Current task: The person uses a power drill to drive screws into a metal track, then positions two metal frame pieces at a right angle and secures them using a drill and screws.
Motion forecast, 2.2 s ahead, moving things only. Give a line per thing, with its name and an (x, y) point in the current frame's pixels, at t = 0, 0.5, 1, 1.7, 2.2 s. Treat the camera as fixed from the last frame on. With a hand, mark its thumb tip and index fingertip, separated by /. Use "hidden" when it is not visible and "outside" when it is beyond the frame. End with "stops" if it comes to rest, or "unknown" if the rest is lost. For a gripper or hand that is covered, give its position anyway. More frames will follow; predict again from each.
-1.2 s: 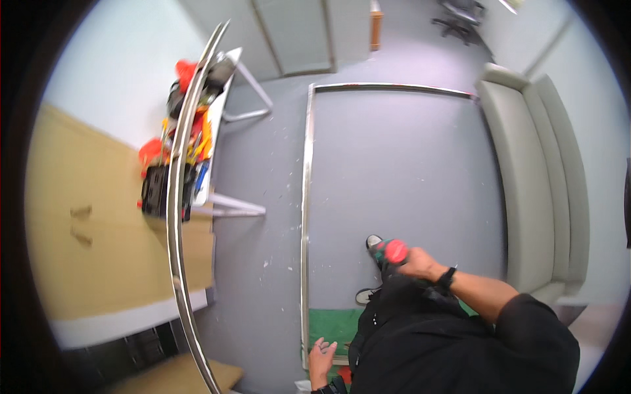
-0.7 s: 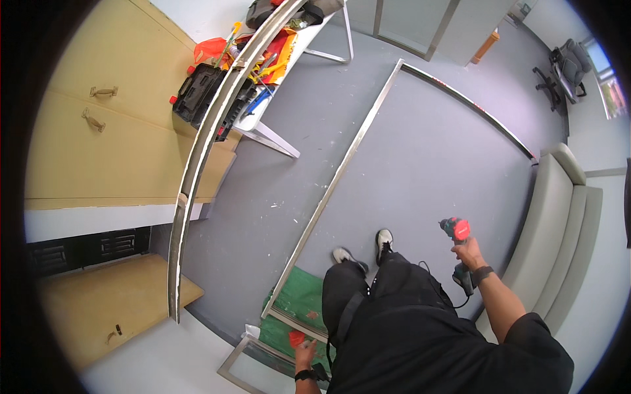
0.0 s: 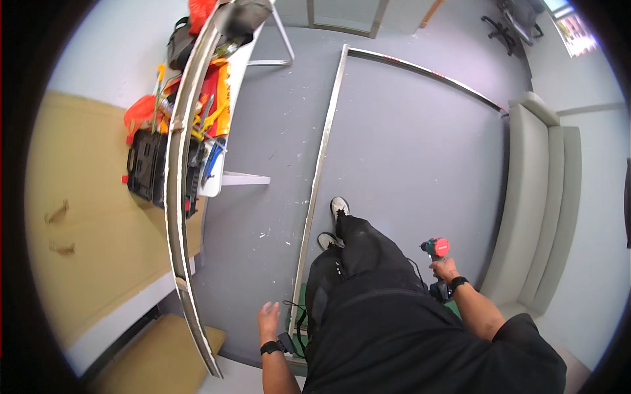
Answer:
red and teal cordless drill: (440, 264) (438, 228) (433, 233) (436, 211) (431, 208)
left hand: (277, 303)/(271, 301) (261, 289)/(253, 289) (259, 288)/(250, 287) (275, 317)/(269, 318) (288, 336)/(284, 337)
right hand: (431, 266)/(434, 266) (430, 227)/(432, 227) (426, 234)/(427, 233) (427, 214)/(429, 213) (422, 213)/(426, 212)

